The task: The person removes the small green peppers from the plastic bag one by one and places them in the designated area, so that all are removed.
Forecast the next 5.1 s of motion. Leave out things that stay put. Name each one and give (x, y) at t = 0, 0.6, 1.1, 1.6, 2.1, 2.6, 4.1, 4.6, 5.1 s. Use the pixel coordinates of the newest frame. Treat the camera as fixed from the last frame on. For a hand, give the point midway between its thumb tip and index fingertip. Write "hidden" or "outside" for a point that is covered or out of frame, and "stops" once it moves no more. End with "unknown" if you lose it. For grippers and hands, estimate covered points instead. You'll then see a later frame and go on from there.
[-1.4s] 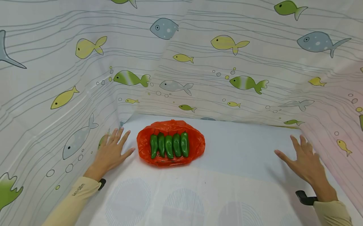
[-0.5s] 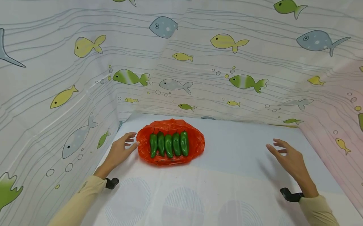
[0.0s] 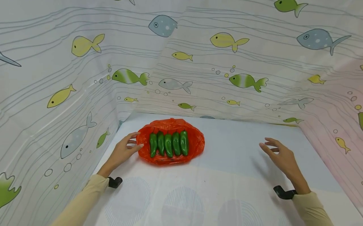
right hand: (262, 142) (252, 141) (239, 140) (226, 138) (214, 136) (205, 135) (185, 135) (182, 136) (179, 135)

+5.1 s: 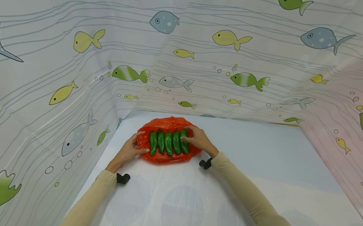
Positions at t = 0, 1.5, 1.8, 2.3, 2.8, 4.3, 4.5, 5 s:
small green pepper: (184, 143) (183, 143) (183, 144) (183, 145) (184, 148) (194, 144) (195, 144) (199, 143)
right hand: (179, 134) (177, 136) (177, 135) (177, 137) (177, 140) (186, 135) (188, 135) (193, 133)

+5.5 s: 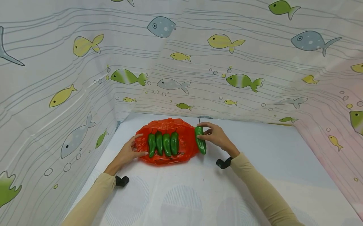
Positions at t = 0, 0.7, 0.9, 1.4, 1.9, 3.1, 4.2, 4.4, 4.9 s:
small green pepper: (200, 141) (209, 139) (210, 139) (213, 139) (217, 139) (221, 138) stops
right hand: (194, 132) (202, 130) (203, 130) (206, 129) (211, 130) (216, 130) (216, 126) (214, 125) (207, 126)

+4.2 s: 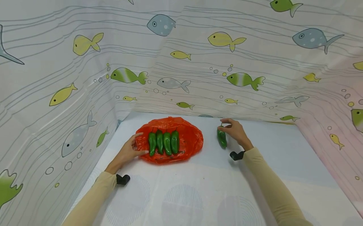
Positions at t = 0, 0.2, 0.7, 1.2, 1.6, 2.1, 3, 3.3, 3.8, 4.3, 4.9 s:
right hand: (217, 125) (214, 124) (207, 125) (199, 126) (192, 128) (185, 131) (177, 136) (175, 136) (173, 136) (170, 136) (169, 137)

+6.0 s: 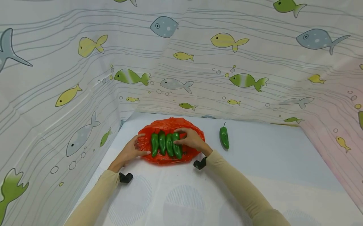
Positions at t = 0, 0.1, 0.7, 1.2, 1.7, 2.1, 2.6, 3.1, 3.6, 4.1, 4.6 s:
small green pepper: (177, 146) (177, 146) (178, 148) (180, 150) (184, 147) (187, 145) (193, 143) (199, 141) (205, 140) (210, 139) (217, 139)
right hand: (171, 137) (171, 137) (171, 140) (173, 142) (177, 139) (180, 137) (187, 134) (193, 133) (199, 131) (206, 131) (213, 130)

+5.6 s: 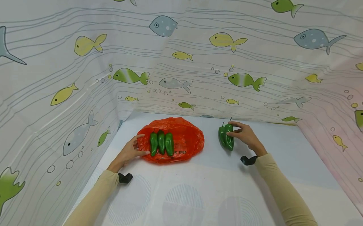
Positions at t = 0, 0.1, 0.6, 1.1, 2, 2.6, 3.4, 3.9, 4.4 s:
right hand: (225, 129) (227, 129) (230, 130) (231, 130) (232, 129) (226, 125) (207, 127) (198, 129) (187, 132)

